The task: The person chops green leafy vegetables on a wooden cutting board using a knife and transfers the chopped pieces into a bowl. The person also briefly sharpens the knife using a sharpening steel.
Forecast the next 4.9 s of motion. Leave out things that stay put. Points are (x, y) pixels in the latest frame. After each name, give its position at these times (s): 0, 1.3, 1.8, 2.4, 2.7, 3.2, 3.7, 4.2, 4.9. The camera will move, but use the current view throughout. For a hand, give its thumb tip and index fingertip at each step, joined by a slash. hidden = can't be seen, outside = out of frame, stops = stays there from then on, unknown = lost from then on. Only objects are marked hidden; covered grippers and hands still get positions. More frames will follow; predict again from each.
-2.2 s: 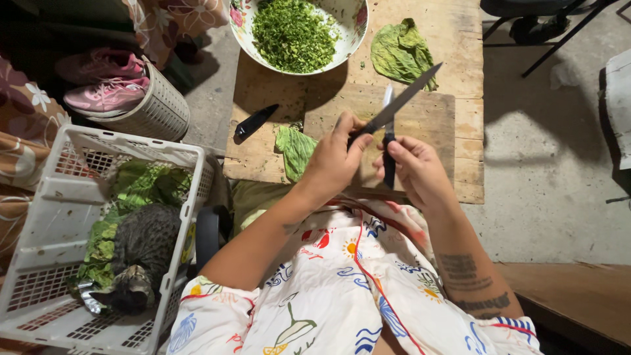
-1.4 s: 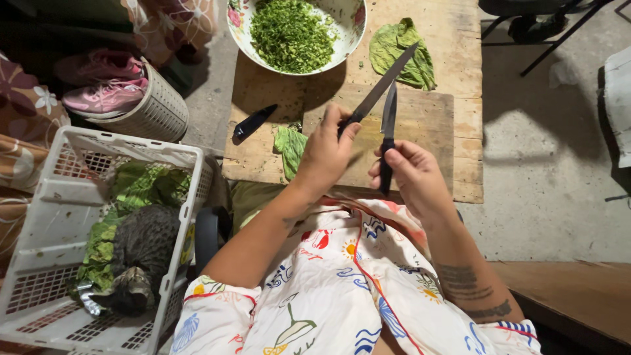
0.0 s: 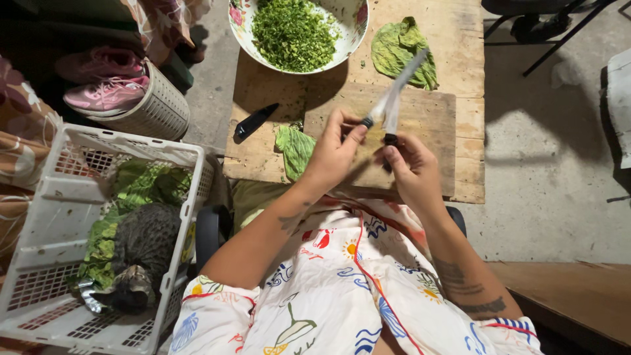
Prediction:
long black-handled knife: (383, 105) (398, 114) (391, 115) (394, 111) (316, 117) (267, 122) (260, 123) stops
small black-handled paring knife: (391, 130) (410, 122) (416, 116) (411, 126) (422, 119) (420, 127) (422, 126) (427, 122) (427, 122)
green vegetable leaf: (294, 152) (294, 152) (294, 152) (294, 152) (294, 152) (294, 152) (310, 162) (374, 128) (366, 129)
left hand: (365, 126)/(360, 124) (374, 138)/(367, 133) (368, 137)/(366, 139) (367, 134)/(367, 136) (295, 140)/(290, 134) (266, 140)/(253, 126) (301, 143)/(299, 133) (360, 141)/(363, 119) (355, 149)/(350, 142)
right hand: (387, 149)/(383, 143) (407, 132)/(401, 133) (409, 126)/(407, 122) (408, 141)/(406, 131) (423, 133)/(425, 132) (424, 138)/(430, 131) (414, 134)/(423, 116) (384, 143)/(387, 129) (380, 145)/(383, 140)

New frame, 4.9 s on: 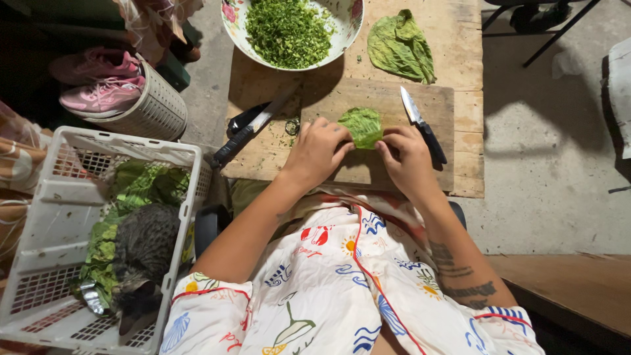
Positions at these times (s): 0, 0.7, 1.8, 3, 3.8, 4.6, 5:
green vegetable leaf: (361, 128) (361, 124) (364, 121) (365, 117) (363, 114) stops
left hand: (351, 148)/(347, 141) (352, 153)/(355, 147) (354, 144)/(360, 142) (353, 130)/(355, 127) (356, 122)/(352, 119) (351, 117)/(349, 113) (345, 113)/(346, 114)
right hand: (376, 144)/(379, 140) (378, 161)/(369, 147) (380, 150)/(375, 143) (382, 141)/(370, 127) (371, 129)/(367, 121) (378, 121)/(367, 114) (371, 116)/(369, 101)

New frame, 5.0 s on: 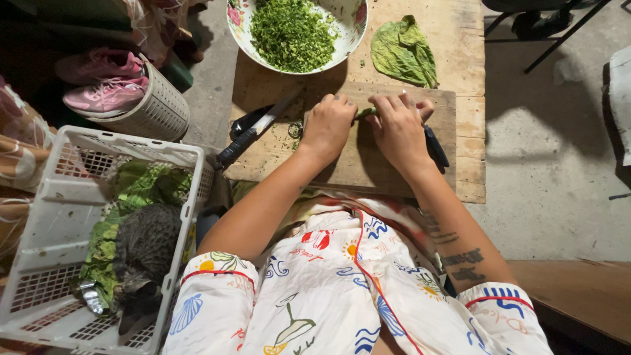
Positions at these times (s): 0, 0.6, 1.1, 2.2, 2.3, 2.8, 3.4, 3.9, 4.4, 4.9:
small black-handled paring knife: (429, 136) (429, 136) (422, 128) (399, 134) (395, 138) (388, 129) (385, 127) (392, 141) (391, 138) (386, 134)
green vegetable leaf: (363, 114) (358, 135) (376, 126) (378, 122) (378, 122) (377, 125) stops
left hand: (347, 115)/(348, 116) (361, 114)/(356, 111) (367, 129)/(368, 126) (366, 134)/(379, 120) stops
right hand: (373, 118)/(372, 103) (351, 150)/(355, 128) (419, 152)/(437, 132) (407, 148)/(410, 144) (404, 151)/(406, 147) (392, 141)/(397, 141) (389, 139)/(395, 144) (395, 154)/(400, 154) (392, 149)/(399, 152) (388, 147)/(394, 150)

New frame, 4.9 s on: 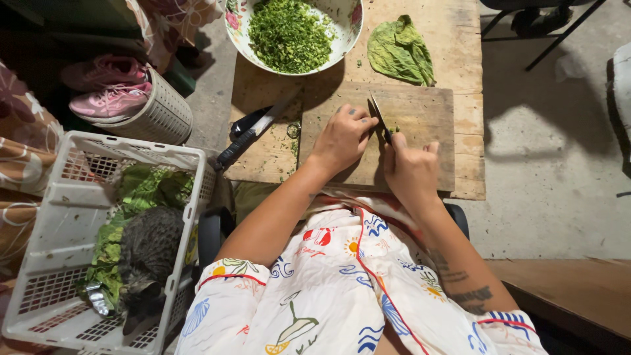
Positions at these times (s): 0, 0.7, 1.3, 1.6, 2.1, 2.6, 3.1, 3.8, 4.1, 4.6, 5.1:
small black-handled paring knife: (385, 131) (384, 133) (388, 142) (382, 131) (385, 138) (391, 143) (380, 130) (380, 131) (391, 138) (381, 131) (387, 144)
right hand: (389, 145)/(394, 148) (386, 147)/(392, 149) (390, 156)/(396, 161) (384, 143)/(391, 148) (387, 152)/(394, 154) (394, 158)/(401, 160) (383, 145)/(389, 150) (382, 146)/(389, 151) (393, 152)/(398, 153) (383, 142)/(390, 148) (389, 158)/(397, 162)

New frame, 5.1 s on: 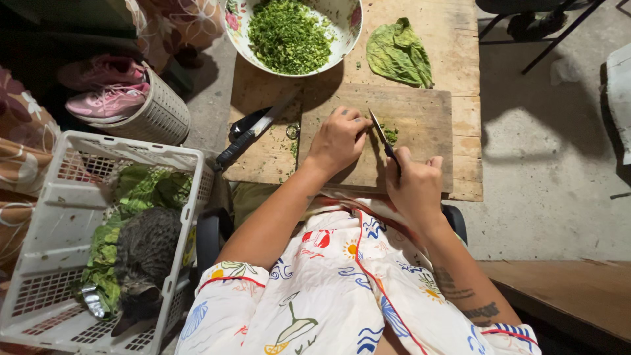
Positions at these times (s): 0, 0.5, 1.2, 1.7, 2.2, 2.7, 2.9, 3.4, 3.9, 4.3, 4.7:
small black-handled paring knife: (386, 145) (381, 136) (375, 130) (381, 141) (387, 142) (374, 132) (378, 136) (381, 140) (385, 139) (379, 137) (380, 135)
right hand: (389, 159)/(396, 163) (382, 149)/(390, 154) (379, 144)/(386, 149) (385, 156)/(390, 160) (389, 155)/(396, 158) (378, 146)/(384, 149) (380, 148)/(387, 155) (384, 154)/(388, 155) (386, 152)/(394, 156) (381, 151)/(388, 155) (381, 149)/(389, 153)

